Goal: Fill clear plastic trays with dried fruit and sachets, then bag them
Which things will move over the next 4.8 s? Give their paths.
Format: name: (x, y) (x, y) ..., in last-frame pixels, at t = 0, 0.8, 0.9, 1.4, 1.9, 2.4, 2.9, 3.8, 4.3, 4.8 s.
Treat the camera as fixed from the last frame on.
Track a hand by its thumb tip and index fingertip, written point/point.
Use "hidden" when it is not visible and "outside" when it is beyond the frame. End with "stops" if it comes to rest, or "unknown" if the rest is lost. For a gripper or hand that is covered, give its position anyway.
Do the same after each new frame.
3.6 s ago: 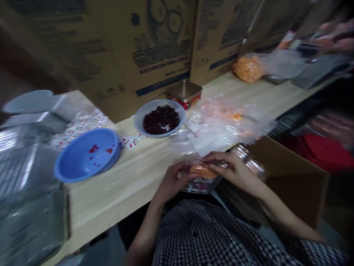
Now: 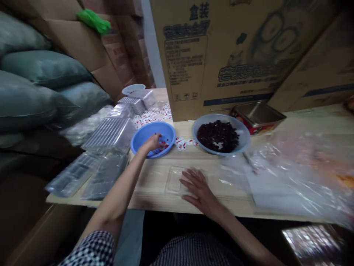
left hand: (165, 145)/(163, 139) (165, 145)/(165, 143) (163, 154)/(163, 153) (160, 160)/(159, 156) (160, 162)/(159, 160) (156, 155)/(156, 155) (183, 159)/(181, 157) (152, 142)/(154, 139) (156, 145)/(157, 144) (155, 140)/(155, 139)
right hand: (186, 195)/(181, 180) (218, 144)/(216, 142) (217, 139)/(215, 139) (173, 158)/(171, 155) (189, 156)/(185, 152) (214, 163)/(210, 161) (223, 138)/(219, 138) (204, 170)/(199, 170) (235, 159)/(231, 158) (224, 149)/(221, 147)

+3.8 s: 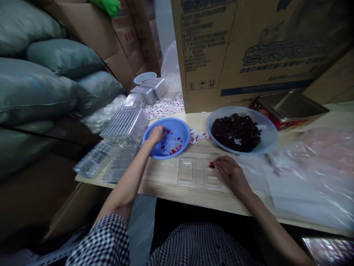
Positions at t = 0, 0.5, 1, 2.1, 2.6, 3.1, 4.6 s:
left hand: (163, 134)/(166, 131) (167, 137)/(168, 136) (167, 132)/(167, 131) (169, 143)/(171, 141) (165, 149)/(166, 146) (168, 139)/(172, 137) (199, 146)/(203, 142)
right hand: (218, 167)/(213, 166) (256, 158)/(251, 156) (240, 145)/(237, 143) (217, 171)/(212, 170) (232, 173)/(227, 171) (212, 168)/(205, 163) (222, 168)/(215, 165)

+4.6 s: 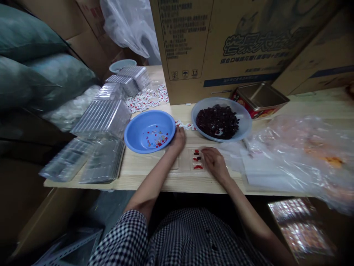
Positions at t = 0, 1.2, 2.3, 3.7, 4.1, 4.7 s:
white and red sachet: hidden (184, 153) (184, 163) stops
handful of orange dried fruit pieces: hidden hidden hidden outside (322, 154) outside
left hand: (184, 137)/(189, 133) (184, 149)/(185, 146) (185, 166)/(182, 160) (189, 166)/(189, 162) (197, 169)/(195, 165) (194, 164)/(192, 161)
right hand: (205, 156)/(200, 154) (191, 155)/(186, 152) (189, 174)/(184, 172) outside (325, 154)/(326, 155) outside

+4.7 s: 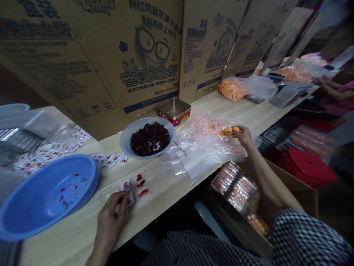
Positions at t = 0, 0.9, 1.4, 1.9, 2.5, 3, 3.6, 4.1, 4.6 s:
handful of orange dried fruit pieces: (231, 130) (107, 201) (115, 198) (102, 209) (109, 206) (99, 217) stops
left hand: (129, 199)/(129, 196) (96, 207)/(95, 201) (103, 203)/(103, 200) (99, 216)/(101, 212) (104, 212)/(109, 208) (120, 209)/(116, 191) outside outside outside
right hand: (228, 129)/(231, 129) (112, 196)/(114, 193) (121, 193)/(121, 184) (106, 209)/(107, 201) (114, 204)/(113, 201) (106, 191)/(98, 200) (122, 195)/(122, 190) (128, 198)/(128, 193) (126, 203)/(126, 198)

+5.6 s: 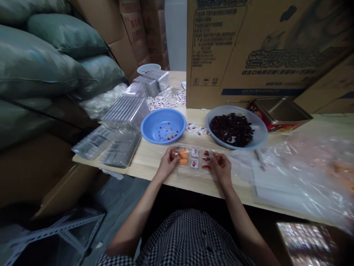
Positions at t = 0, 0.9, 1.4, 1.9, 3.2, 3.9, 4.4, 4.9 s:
clear plastic compartment tray: (195, 159) (192, 163) (199, 169) (204, 174) (200, 171) (211, 173) (212, 170) (230, 175)
clear plastic tray lid: (195, 157) (192, 162) (200, 169) (204, 174) (200, 171) (211, 173) (212, 170) (230, 175)
white and red sachet: (195, 153) (195, 153) (199, 161) (205, 165) (201, 162) (212, 164) (212, 162) (230, 168)
white and red sachet: (194, 163) (194, 163) (201, 176) (208, 181) (206, 178) (218, 181) (218, 178) (238, 185)
handful of orange dried fruit pieces: (183, 156) (183, 156) (187, 168) (192, 174) (189, 173) (200, 175) (201, 173) (218, 178)
left hand: (181, 158)/(178, 149) (180, 157)/(175, 148) (187, 164)/(188, 161) (194, 175)/(195, 171) (194, 175)/(193, 164) (204, 177)/(203, 167) (205, 175)/(204, 166) (226, 179)/(221, 171)
right hand: (212, 156)/(214, 157) (207, 159)/(210, 155) (217, 161)/(215, 160) (221, 168)/(216, 163) (258, 182)/(259, 183) (256, 182)/(256, 185) (250, 179)/(255, 184) (261, 177)/(263, 185)

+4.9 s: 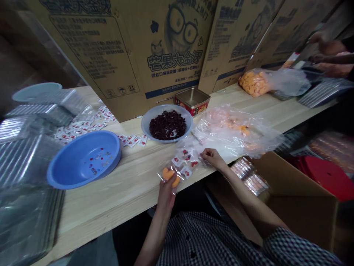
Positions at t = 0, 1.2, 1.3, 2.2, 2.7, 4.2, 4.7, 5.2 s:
clear plastic compartment tray: (180, 167) (187, 176) (187, 175) (189, 172) (177, 174) (312, 195) (274, 212) hidden
clear plastic tray lid: (180, 167) (187, 176) (187, 175) (189, 172) (177, 174) (312, 195) (274, 212) hidden
clear plastic packaging bag: (192, 150) (192, 153) (191, 152) (194, 159) (181, 166) (310, 194) (274, 212) hidden
white and red sachet: (177, 161) (186, 170) (186, 169) (186, 167) (173, 168) hidden hidden hidden
white and red sachet: (186, 172) (195, 183) (195, 181) hidden hidden hidden hidden hidden
handful of orange dried fruit pieces: (171, 177) (179, 185) (179, 183) (181, 185) (169, 188) hidden hidden hidden
left hand: (178, 173)/(174, 168) (186, 183)/(182, 175) (186, 182)/(183, 175) (187, 183)/(184, 178) (169, 195)/(170, 188) (170, 184)/(162, 173) (176, 184)/(167, 178) (58, 215)/(68, 209)
right hand: (200, 154)/(204, 158) (196, 159)/(194, 158) (197, 156)/(195, 157) (193, 177)/(190, 178) (173, 185)/(169, 188) (327, 199)/(320, 195) (276, 191)/(277, 188) unknown

